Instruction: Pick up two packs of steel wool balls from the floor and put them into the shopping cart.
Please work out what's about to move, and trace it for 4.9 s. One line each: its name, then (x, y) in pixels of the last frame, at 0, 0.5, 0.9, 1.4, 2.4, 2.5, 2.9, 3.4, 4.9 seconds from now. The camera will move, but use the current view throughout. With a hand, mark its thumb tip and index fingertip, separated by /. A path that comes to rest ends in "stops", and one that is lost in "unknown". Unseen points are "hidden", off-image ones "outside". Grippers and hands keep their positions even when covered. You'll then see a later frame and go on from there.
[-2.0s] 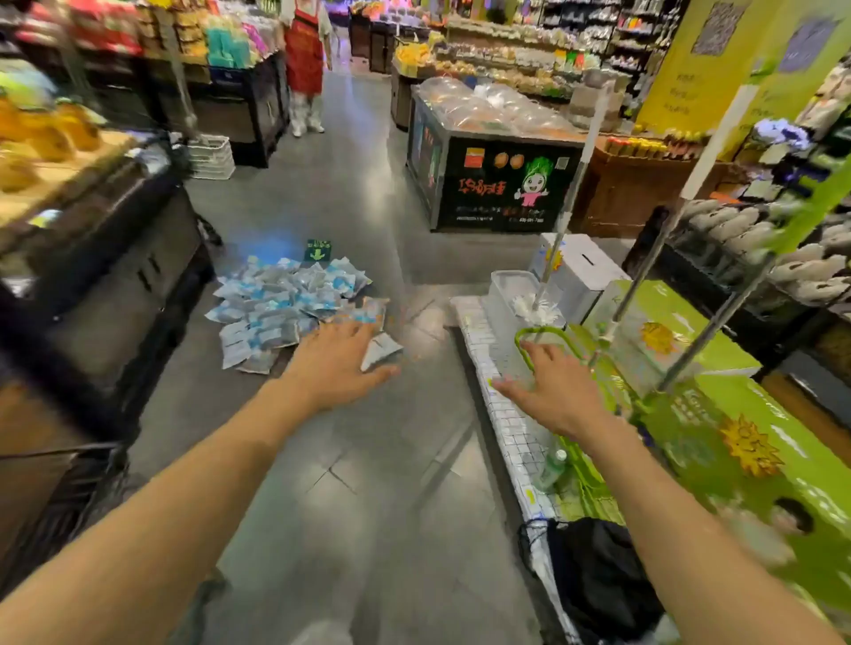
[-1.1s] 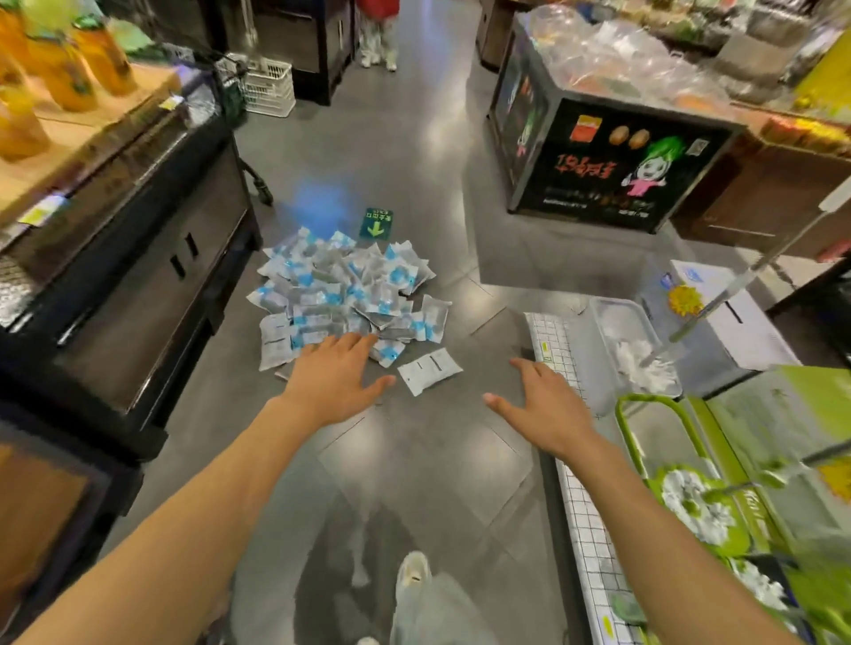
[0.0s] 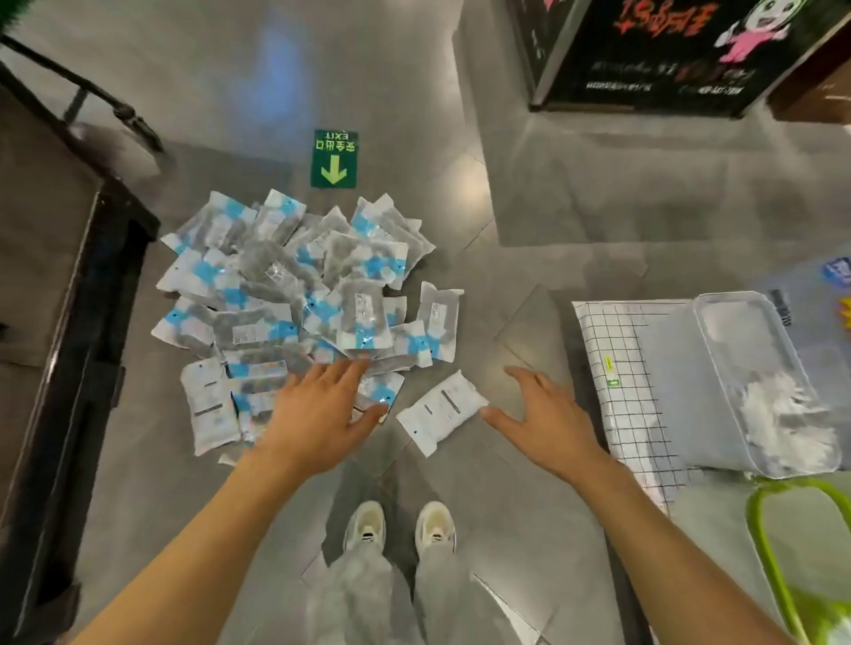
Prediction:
white pack of steel wool balls: (441, 411) (441, 411) (441, 411) (434, 404) (430, 386) (429, 383) (429, 381) (405, 262) hidden
blue and white pack of steel wool balls: (362, 317) (362, 317) (362, 317) (362, 317) (368, 318) (370, 322) (355, 374) outside hidden
left hand: (387, 398)/(363, 356) (394, 402)/(380, 381) (381, 398)/(368, 377) (375, 387)/(367, 370) (374, 318)/(361, 311) (375, 325)/(369, 316) (360, 390)/(352, 368) outside unknown
right hand: (483, 405)/(506, 367) (446, 405)/(459, 387) (457, 403)/(474, 400) (434, 399)/(445, 398) (436, 381)/(442, 366) (435, 379)/(440, 365) (431, 379)/(436, 362) (410, 261)/(403, 186) unknown

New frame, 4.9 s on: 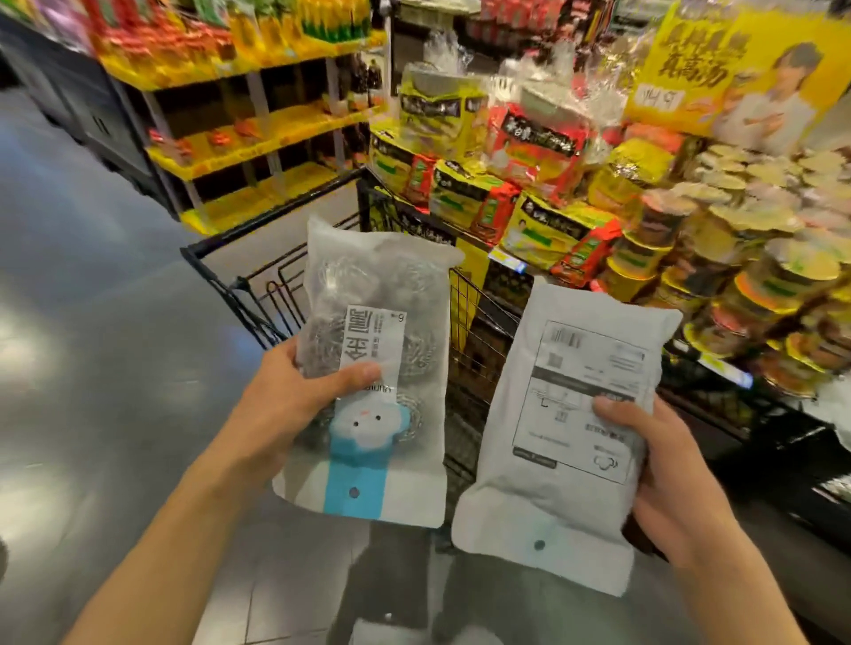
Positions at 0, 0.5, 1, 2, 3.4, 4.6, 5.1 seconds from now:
white pack of steel wool balls: (565, 432) (473, 285) (463, 279) (432, 358) (438, 349) hidden hidden
blue and white pack of steel wool balls: (370, 372) (355, 290) (377, 275) (386, 325) (402, 378) hidden hidden
left hand: (377, 373)/(364, 348) (357, 295)/(347, 290) (379, 280)/(373, 276) (381, 340)/(382, 328) (417, 355)/(424, 339) outside outside
right hand: (595, 407)/(589, 365) (487, 286)/(485, 270) (469, 286)/(471, 272) (434, 353)/(434, 342) (489, 345)/(495, 339) unknown

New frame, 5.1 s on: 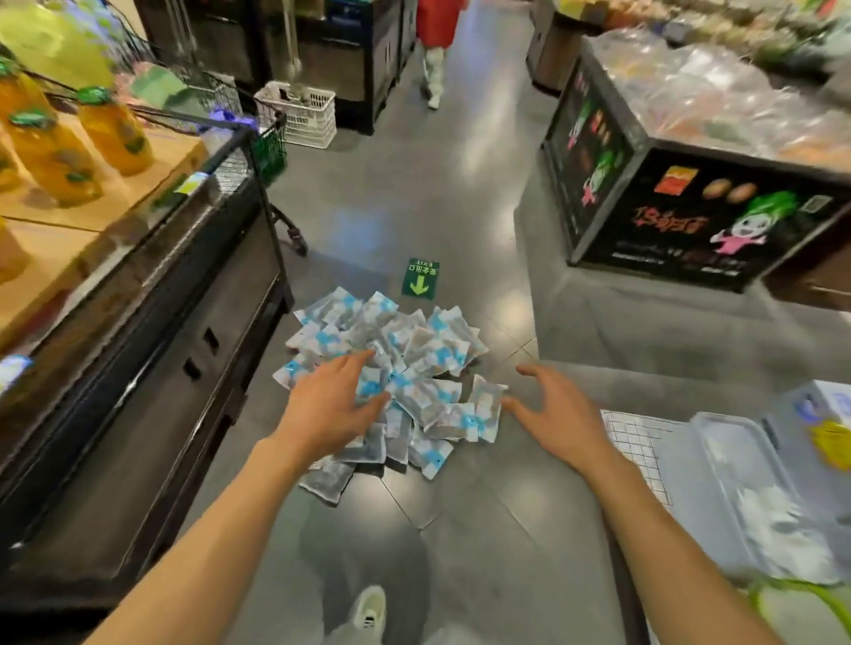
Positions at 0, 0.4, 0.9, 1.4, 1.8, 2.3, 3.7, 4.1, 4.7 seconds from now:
blue and white pack of steel wool balls: (415, 396) (415, 396) (415, 396) (415, 396) (415, 396) (418, 404) (429, 208) (335, 172) outside
blue and white pack of steel wool balls: hidden hidden hidden (376, 410) (376, 410) (372, 413) (325, 206) (213, 213) hidden
left hand: (389, 390)/(370, 346) (424, 321)/(409, 301) (397, 368)/(387, 357) (381, 401)/(375, 388) (375, 408)/(370, 390) (366, 419)/(367, 399) (323, 212)/(309, 202) (203, 214)/(166, 200) unknown
right hand: (502, 399)/(512, 370) (499, 327)/(507, 313) (430, 367)/(436, 359) (418, 394)/(425, 383) (406, 395)/(420, 382) (410, 399)/(413, 395) (423, 194)/(418, 194) (328, 162)/(314, 165) outside

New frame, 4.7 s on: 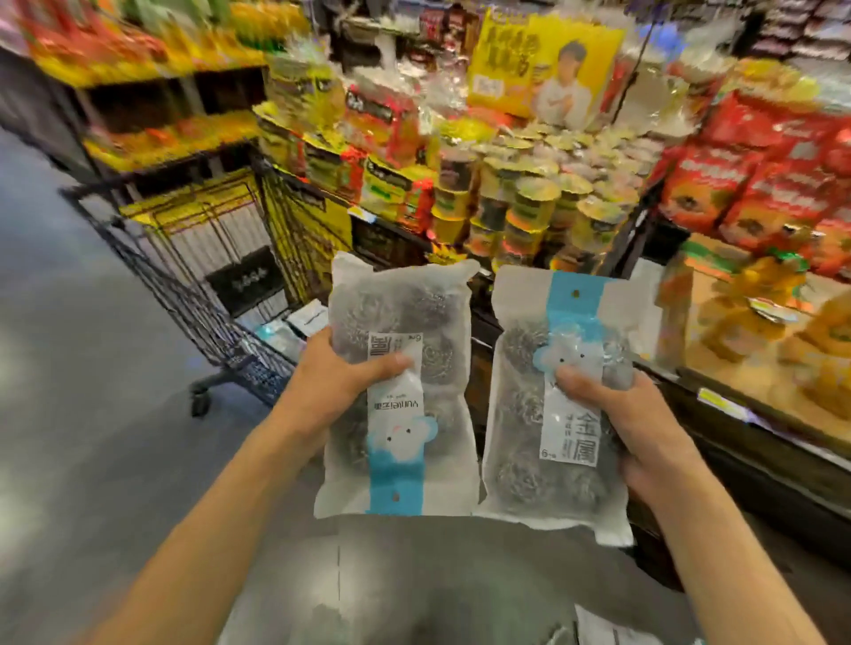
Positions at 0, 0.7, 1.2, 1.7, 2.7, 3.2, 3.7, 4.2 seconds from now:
blue and white pack of steel wool balls: (561, 399) (296, 255) (325, 237) (362, 288) (366, 345) stops
blue and white pack of steel wool balls: (399, 386) (155, 266) (231, 203) (285, 242) (304, 311) (322, 379) stops
left hand: (417, 366)/(391, 337) (159, 244)/(150, 237) (233, 193)/(232, 190) (293, 237)/(296, 240) (306, 316)/(323, 307) (323, 382)/(342, 381) (336, 348)/(351, 338) (336, 225)/(357, 207)
right hand: (558, 379)/(556, 358) (274, 231)/(286, 225) (308, 213)/(323, 207) (340, 268)/(361, 262) (372, 326)/(380, 321) (389, 320)/(402, 314) (387, 329)/(402, 318) (383, 283)/(411, 283)

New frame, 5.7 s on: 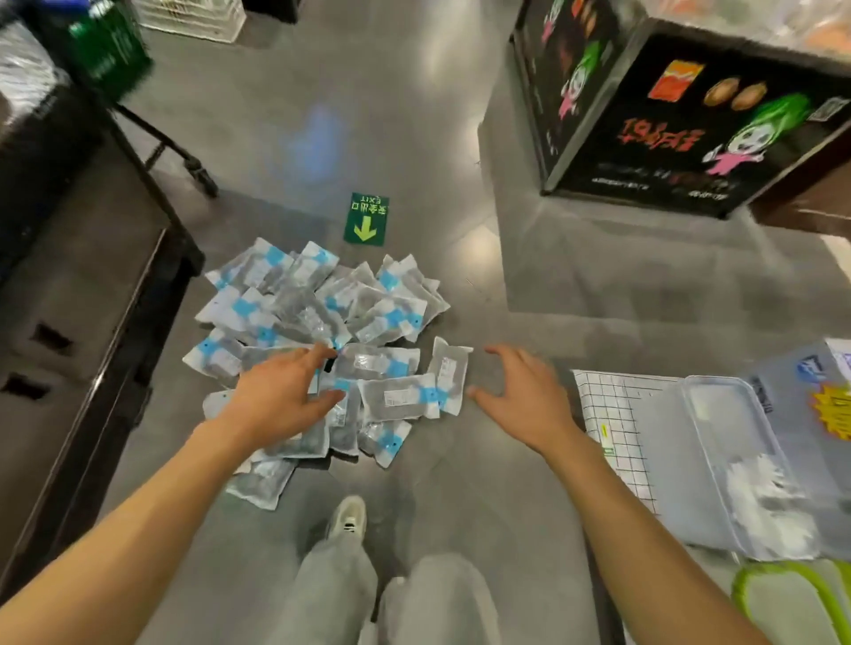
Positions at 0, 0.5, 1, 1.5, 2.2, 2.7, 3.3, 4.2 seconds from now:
blue and white pack of steel wool balls: (402, 396) (402, 396) (402, 396) (402, 406) (393, 403) (389, 382) (408, 274) hidden
blue and white pack of steel wool balls: (295, 440) (295, 440) (295, 440) (295, 440) (296, 442) (327, 386) (269, 288) hidden
left hand: (346, 390)/(333, 351) (362, 381)/(352, 364) (355, 385)/(348, 369) (319, 413)/(319, 396) (303, 442)/(306, 425) (328, 381)/(324, 375) (269, 264)/(251, 251) unknown
right hand: (469, 387)/(486, 346) (408, 380)/(412, 357) (394, 391)/(395, 367) (392, 409)/(400, 393) (386, 403)/(388, 393) (384, 381)/(387, 368) (400, 257)/(404, 246) unknown

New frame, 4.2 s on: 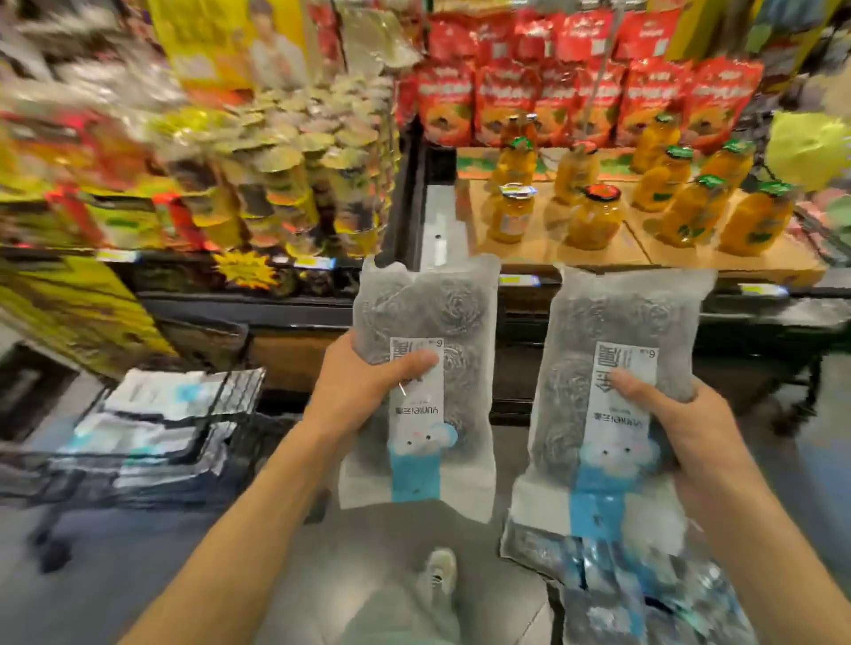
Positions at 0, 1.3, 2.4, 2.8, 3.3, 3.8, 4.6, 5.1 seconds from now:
blue and white pack of steel wool balls: (614, 406) outside (209, 391) (230, 400) (228, 398) (228, 398) (228, 398) hidden
blue and white pack of steel wool balls: (423, 386) outside (65, 360) (81, 372) (117, 383) (149, 390) (149, 390) hidden
left hand: (431, 363)/(419, 340) outside (67, 351)/(73, 343) (85, 367)/(93, 358) (117, 386)/(138, 373) (140, 368)/(155, 356) (43, 277)/(68, 235) (251, 501)/(319, 454)
right hand: (614, 377)/(615, 361) outside (165, 383)/(193, 368) (190, 392)/(209, 371) (181, 361)/(200, 346) (177, 363)/(195, 345) (114, 318)/(168, 279) outside

